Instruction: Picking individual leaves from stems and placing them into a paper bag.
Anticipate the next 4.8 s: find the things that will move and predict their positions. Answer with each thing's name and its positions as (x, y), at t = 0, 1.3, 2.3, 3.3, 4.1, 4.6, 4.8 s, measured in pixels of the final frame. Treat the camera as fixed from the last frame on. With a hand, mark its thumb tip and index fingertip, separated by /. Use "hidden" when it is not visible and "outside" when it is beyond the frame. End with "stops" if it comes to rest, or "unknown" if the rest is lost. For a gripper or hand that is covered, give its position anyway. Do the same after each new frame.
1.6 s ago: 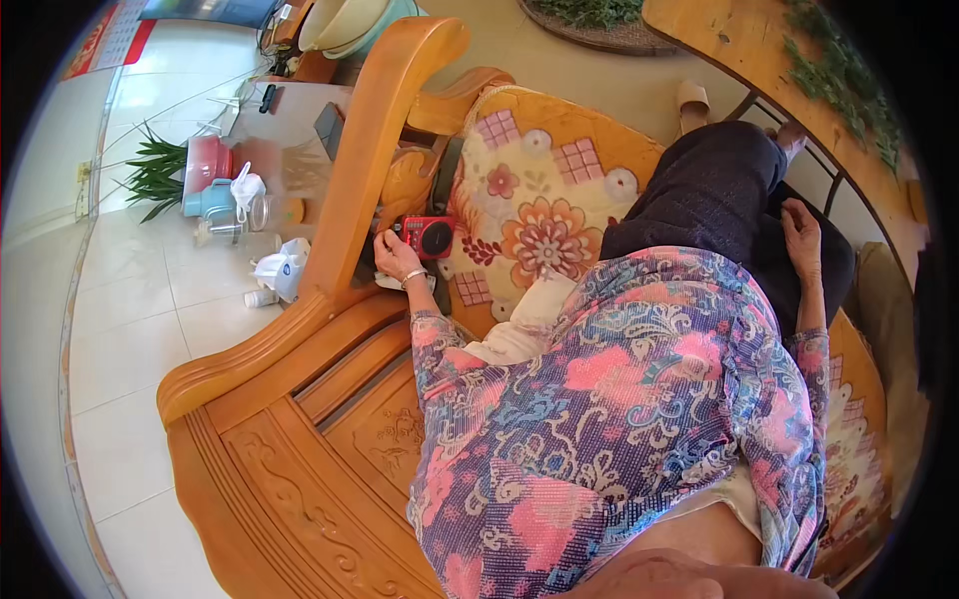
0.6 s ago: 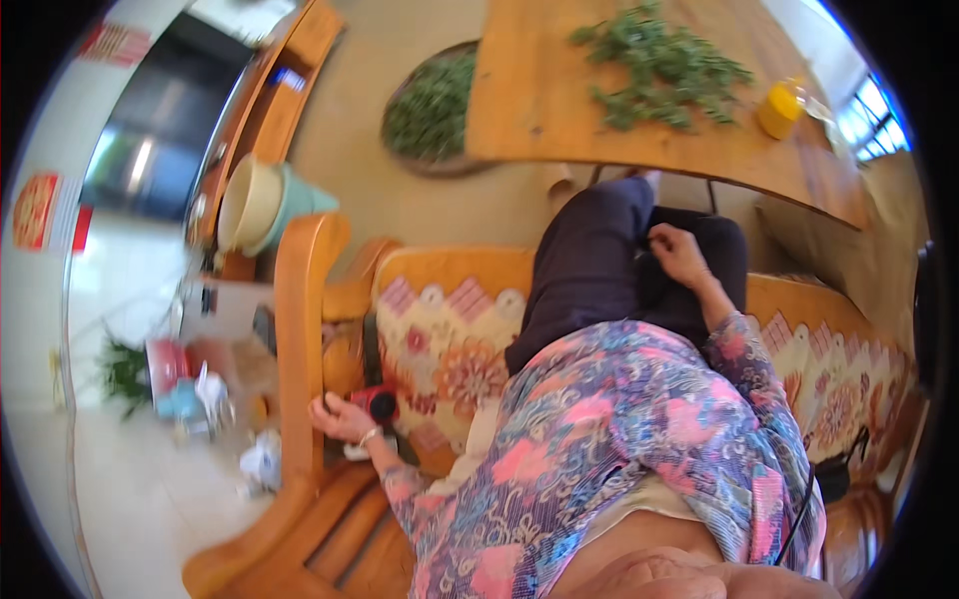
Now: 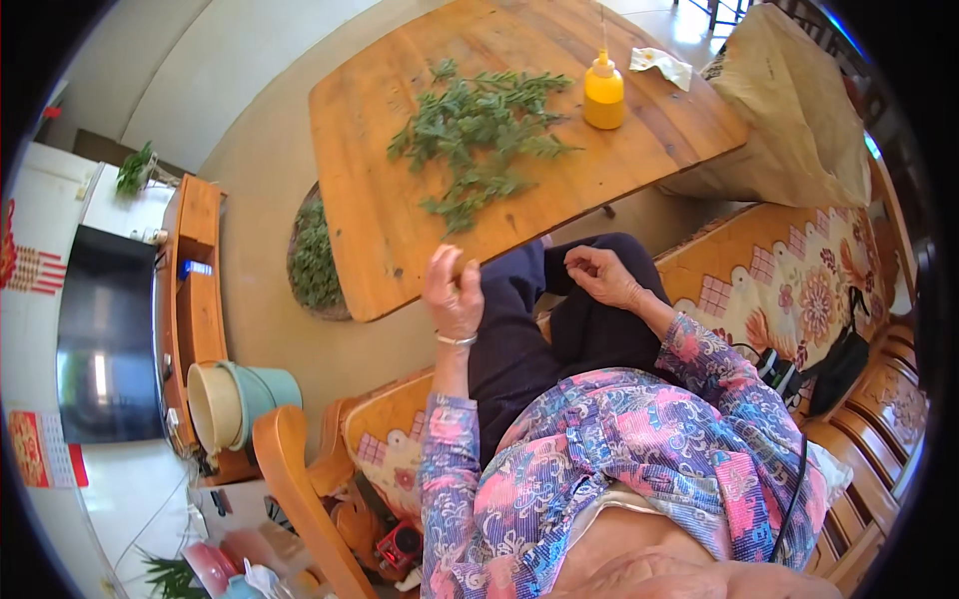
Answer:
wooden folding table: (502, 127) (502, 127) (485, 121) (496, 124) (501, 138) (483, 153) (483, 153)
yellow squeeze bottle: (604, 96) (588, 88) (611, 119) stops
left hand: (471, 265)/(462, 252) (377, 234)/(366, 214) (409, 265)/(418, 258) (421, 301)/(428, 290) (415, 306)/(432, 291) (561, 297)/(554, 279) (582, 250)/(578, 225)
right hand: (577, 270)/(572, 268) (576, 118)/(602, 79) (602, 167)/(591, 169) (622, 206)/(609, 200) (629, 215)/(606, 212) (653, 191)/(667, 167) (622, 157)/(650, 121)

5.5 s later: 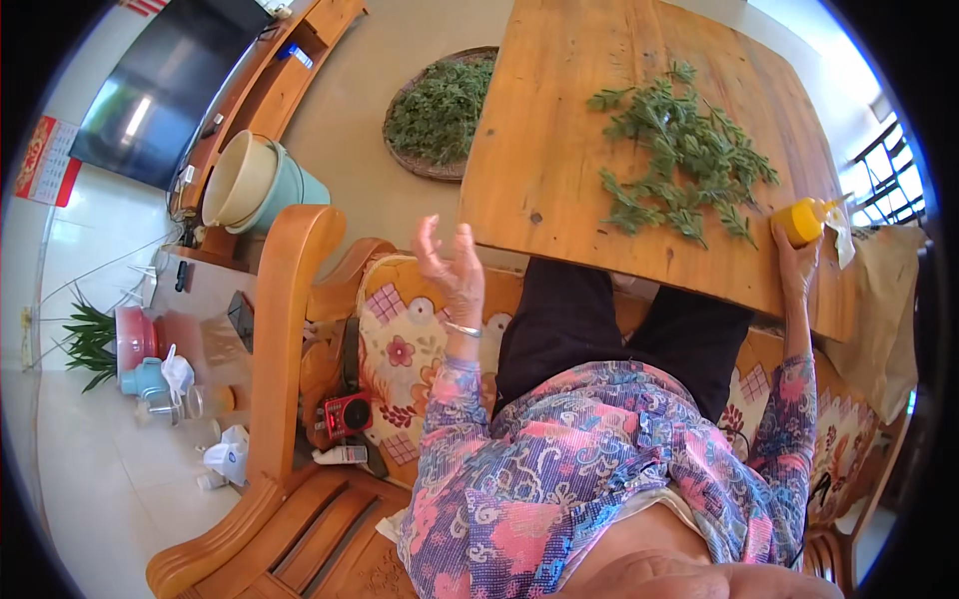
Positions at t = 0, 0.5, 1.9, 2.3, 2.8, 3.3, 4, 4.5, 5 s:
round woven tray of greenery: (447, 114) (447, 114) (447, 114) (447, 114) (447, 114) (447, 114) (447, 114) (457, 141) (466, 153)
beige slipper: hidden hidden (559, 226) (559, 226) (559, 226) (556, 222) (545, 276) stops
left hand: (473, 229)/(452, 214) (492, 218)/(470, 202) (508, 219)/(494, 202) (509, 214)/(495, 198) (512, 209)/(500, 192) (569, 236)/(567, 220) (563, 276)/(561, 271) (511, 213)/(501, 192) (499, 230)/(493, 208)
right hand: (779, 226)/(808, 221) (796, 277)/(809, 271) (831, 344)/(832, 336) (834, 346)/(834, 338) (840, 356)/(839, 350) (812, 313)/(810, 306) (840, 344)/(839, 339) (838, 345)/(838, 336) (844, 360)/(845, 351)

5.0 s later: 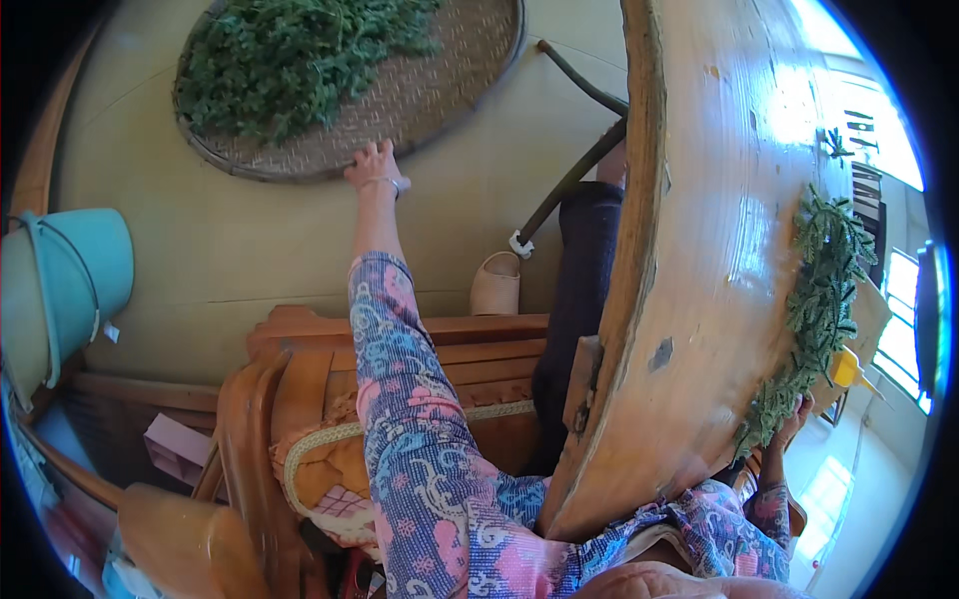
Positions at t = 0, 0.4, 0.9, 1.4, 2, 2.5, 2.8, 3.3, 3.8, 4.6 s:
yellow squeeze bottle: (844, 367) (844, 367) (844, 367) (844, 367) (844, 367) (828, 306) (822, 315) (824, 346) (783, 473) (761, 505)
round woven tray of greenery: (349, 67) (359, 118) (320, 174) stops
left hand: (398, 186)/(383, 147) (399, 288)/(379, 268) (421, 279)/(406, 251) unknown
right hand: (795, 400)/(797, 391) (786, 385)/(787, 377) (779, 384)/(785, 376) (771, 393)/(779, 393) (802, 368)/(820, 360) (800, 299)/(824, 290) (797, 301)/(816, 291) (804, 332)/(820, 320) (761, 459)/(791, 435) (735, 493)/(762, 454)

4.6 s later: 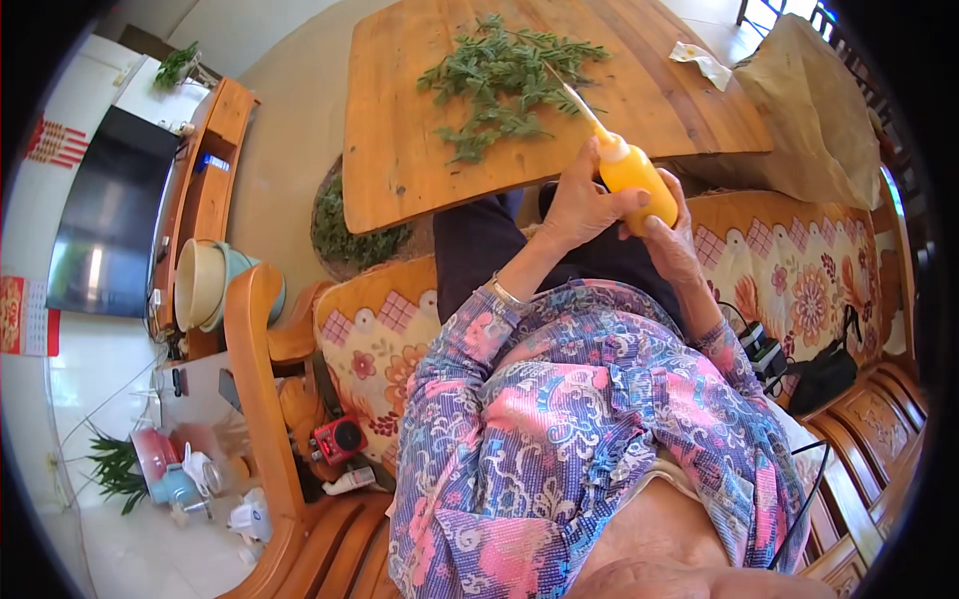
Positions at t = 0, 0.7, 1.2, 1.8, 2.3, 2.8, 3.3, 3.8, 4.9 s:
yellow squeeze bottle: (635, 184) (659, 192) (660, 190) (658, 187) (649, 179) (637, 163) (627, 157) (612, 153) (610, 146)
green leafy sprig: (512, 126) (505, 146) (519, 143) (516, 145) stops
left hand: (631, 199)/(613, 155) (508, 176)/(503, 160) (516, 164)/(506, 141) (519, 162)/(507, 142) (520, 171)/(505, 153) (523, 164)/(505, 156) stops
right hand: (643, 225)/(649, 174) (679, 216)/(680, 182) (685, 210)/(683, 180) (681, 203)/(682, 176) (672, 192)/(675, 167) (654, 175)/(662, 151) (644, 172)/(655, 142) (626, 170)/(637, 136) (624, 165)/(631, 126)

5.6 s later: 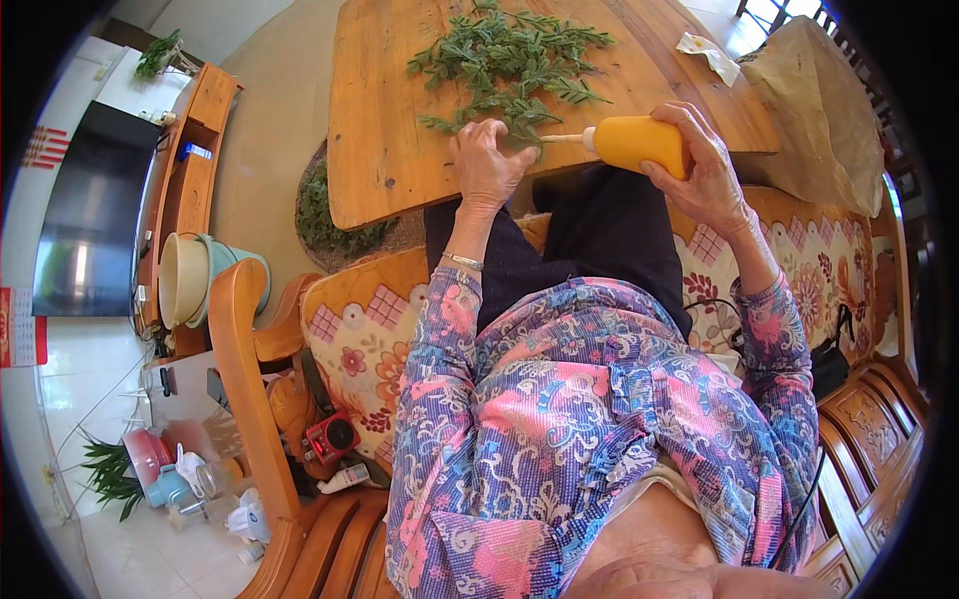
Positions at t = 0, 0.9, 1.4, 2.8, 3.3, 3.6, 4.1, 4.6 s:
yellow squeeze bottle: (638, 144) (670, 146) (662, 173) (613, 189) (647, 195) (654, 189) (660, 180) (651, 165)
green leafy sprig: (520, 136) (522, 131) (525, 131) (525, 131) (525, 131) (525, 131) (534, 119) (288, 80)
left hand: (532, 154)/(506, 137) (533, 155)/(506, 138) (591, 199)/(567, 155) (628, 210)/(597, 164) (491, 141)/(475, 116) (499, 148)/(495, 124) (546, 142)/(545, 132) (312, 85)/(308, 76)
right hand: (647, 161)/(652, 119) (681, 162)/(689, 123) (695, 174)/(679, 152) (645, 174)/(601, 186) (671, 214)/(639, 186) (676, 208)/(645, 187) (683, 199)/(648, 176) (680, 182)/(637, 153)

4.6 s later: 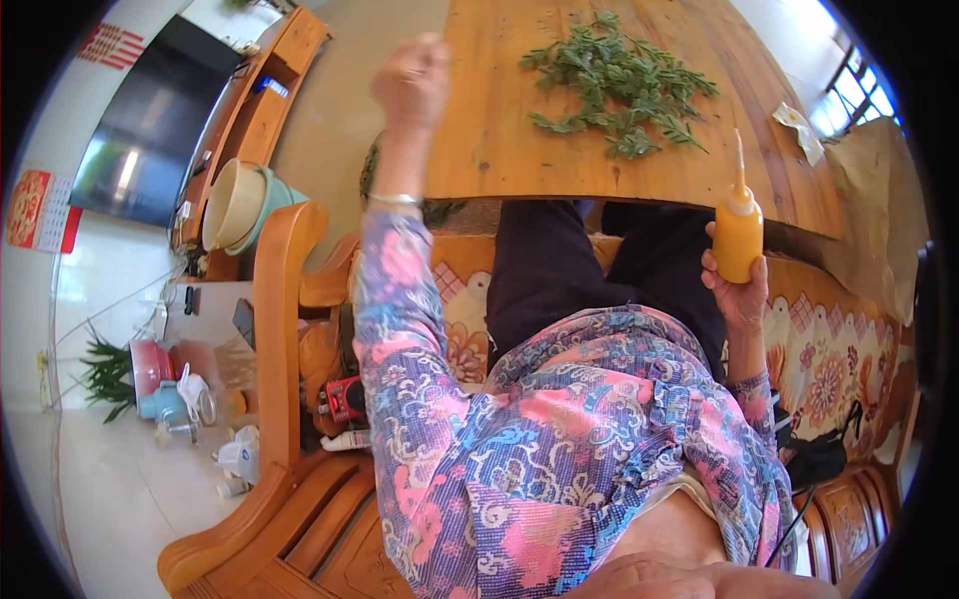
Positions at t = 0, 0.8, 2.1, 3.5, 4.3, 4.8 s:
yellow squeeze bottle: (737, 235) (719, 243) (710, 236) (695, 212) (690, 209) (700, 222)
green leafy sprig: (557, 124) (573, 159) (599, 165) stops
left hand: (445, 57)/(444, 47) (558, 168)/(563, 149) (590, 169)/(588, 160) (597, 167)/(590, 147) unknown
right hand: (759, 259)/(727, 219) (738, 266)/(726, 230) (718, 255)/(730, 226) (692, 233)/(720, 205) (690, 233)/(715, 195) (699, 246)/(726, 209)

